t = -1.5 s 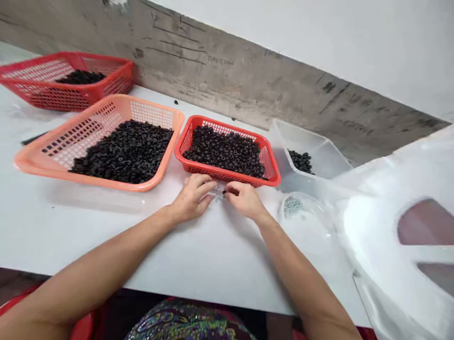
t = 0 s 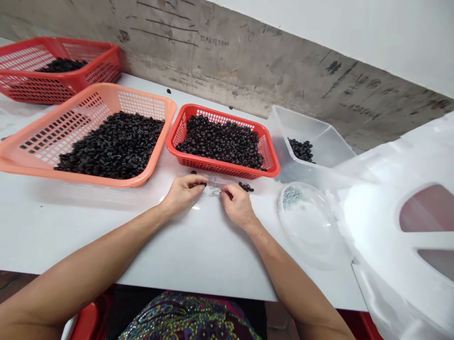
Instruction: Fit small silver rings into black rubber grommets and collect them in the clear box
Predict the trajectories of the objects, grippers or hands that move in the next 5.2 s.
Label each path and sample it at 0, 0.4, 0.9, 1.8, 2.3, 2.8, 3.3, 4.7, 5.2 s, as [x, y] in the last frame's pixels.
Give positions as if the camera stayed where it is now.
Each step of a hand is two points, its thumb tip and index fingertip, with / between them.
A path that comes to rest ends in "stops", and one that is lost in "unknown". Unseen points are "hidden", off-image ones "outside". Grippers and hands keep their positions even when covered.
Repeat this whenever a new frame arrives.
black rubber grommet: [204, 184] [203, 182] [204, 183] [214, 202] [213, 193] [211, 194] [213, 193] [213, 186] hidden
small black rubber cap: hidden hidden hidden hidden hidden [249, 200] [249, 200] [249, 200] [219, 201]
small silver ring: hidden hidden hidden [216, 198] [222, 191] hidden hidden hidden hidden
left hand: [207, 188]/[209, 181] [206, 183]/[207, 179] [207, 185]/[206, 178] [217, 200]/[219, 199] [214, 192]/[217, 187] [214, 192]/[213, 188] [216, 197]/[217, 193] [215, 188]/[215, 183] [216, 189]/[220, 184]
right hand: [223, 193]/[221, 196] [227, 193]/[221, 193] [226, 194]/[217, 193] [217, 195]/[221, 189] [227, 191]/[223, 190] [264, 152]/[258, 151] [178, 126]/[178, 127] [251, 205]/[257, 205] [220, 204]/[219, 200]

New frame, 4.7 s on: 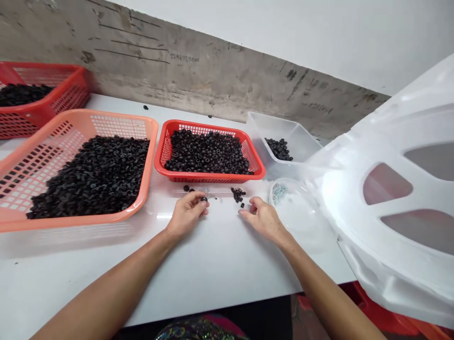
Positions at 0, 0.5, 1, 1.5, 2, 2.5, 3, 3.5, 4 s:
black rubber grommet: [204, 199] hidden hidden hidden [204, 208] [210, 214] [210, 215] [211, 220] [212, 220]
small black rubber cap: [242, 205] [212, 214] [212, 214] [212, 214] [212, 214] [216, 215] [214, 216] [213, 221] [215, 222]
left hand: [207, 201]/[206, 196] [208, 202]/[211, 196] [208, 194]/[208, 192] [205, 205]/[207, 197] [208, 211]/[207, 205] [212, 217]/[212, 212] [209, 217]/[214, 214] [208, 222]/[216, 221] [210, 221]/[219, 221]
right hand: [243, 210]/[248, 209] [214, 216]/[213, 212] unknown

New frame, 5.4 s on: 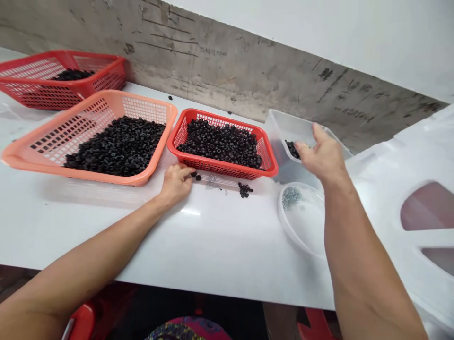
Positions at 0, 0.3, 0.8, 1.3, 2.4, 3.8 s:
black rubber grommet: [194, 174] [196, 177] [199, 181] [198, 183] [212, 188] [190, 164]
left hand: [190, 176]/[197, 171] [196, 178]/[201, 175] [197, 185]/[205, 179] [199, 186]/[201, 182] [213, 189]/[215, 183] [189, 167]/[189, 161]
right hand: [294, 141]/[312, 124] [245, 162]/[239, 155] [226, 190]/[223, 192] [225, 188]/[219, 187] [221, 190]/[221, 185] [220, 191]/[211, 185]

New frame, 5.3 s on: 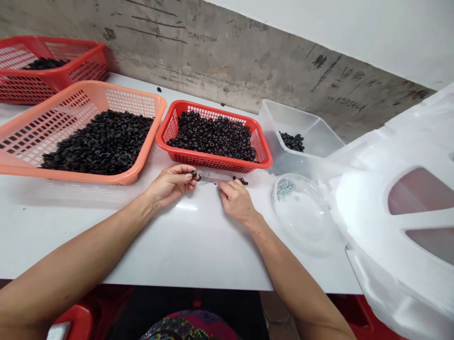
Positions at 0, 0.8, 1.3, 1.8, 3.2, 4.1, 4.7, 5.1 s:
black rubber grommet: [194, 174] [200, 185] [204, 188] [209, 197] [210, 198] [212, 201] stops
small black rubber cap: hidden [241, 188] [231, 189] [216, 197] [213, 199] [214, 202] stops
left hand: [194, 177]/[195, 170] [200, 189]/[202, 182] [205, 192]/[206, 186] [210, 199]/[212, 192] [208, 200]/[212, 199] [208, 202]/[215, 205] [210, 202]/[219, 205] [213, 205]/[220, 191]
right hand: [223, 189]/[217, 188] [244, 192]/[242, 190] [232, 190]/[232, 190] [220, 198]/[216, 195] [219, 201]/[213, 203] [216, 203]/[214, 203] [216, 205]/[212, 199] [214, 206]/[205, 200]

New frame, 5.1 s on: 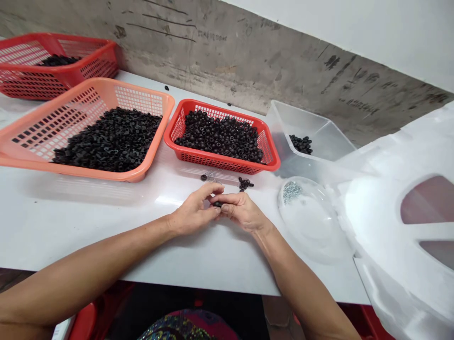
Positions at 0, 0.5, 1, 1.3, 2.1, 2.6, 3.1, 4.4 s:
black rubber grommet: [217, 204] [215, 204] [258, 173] hidden hidden hidden hidden hidden
black rubber grommet: [204, 178] [204, 178] hidden hidden [203, 178] [214, 193] [216, 198] [214, 194]
small black rubber cap: [219, 204] [216, 204] [259, 173] hidden hidden hidden hidden hidden
left hand: [219, 207]/[227, 193] [214, 194]/[223, 187] [201, 184]/[205, 180] [198, 180]/[203, 178] [205, 178]/[205, 175] [216, 195]/[215, 189] [218, 202]/[218, 196] [216, 195]/[216, 189]
right hand: [221, 208]/[212, 202] [215, 207]/[209, 204] [258, 175]/[256, 162] [310, 122]/[330, 104] [239, 186]/[238, 190] [227, 190]/[223, 192] [221, 194]/[218, 197] [246, 199]/[242, 201]

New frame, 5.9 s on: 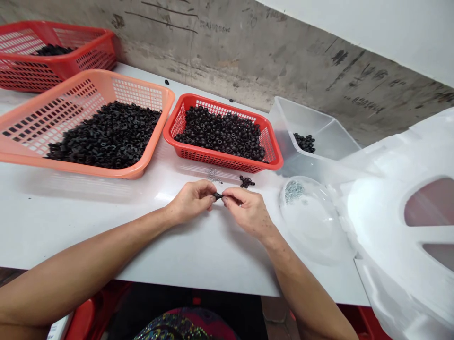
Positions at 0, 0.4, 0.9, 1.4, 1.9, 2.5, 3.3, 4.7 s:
black rubber grommet: [216, 195] [217, 200] [216, 202] [216, 203] [218, 200] [217, 200] hidden [351, 122]
small black rubber cap: [221, 195] [219, 200] [218, 202] [217, 203] [220, 200] hidden hidden [353, 122]
left hand: [215, 199]/[217, 196] [214, 202]/[219, 203] [211, 203]/[220, 205] [211, 203]/[218, 207] [214, 203]/[219, 205] [223, 207]/[228, 196] [223, 208]/[229, 203] [215, 188]/[219, 187]
right hand: [226, 198]/[221, 200] [228, 201]/[221, 206] [227, 203]/[220, 209] [222, 204]/[218, 207] [220, 203]/[221, 202] [220, 204]/[210, 200] [213, 209]/[204, 207] [356, 120]/[356, 115]

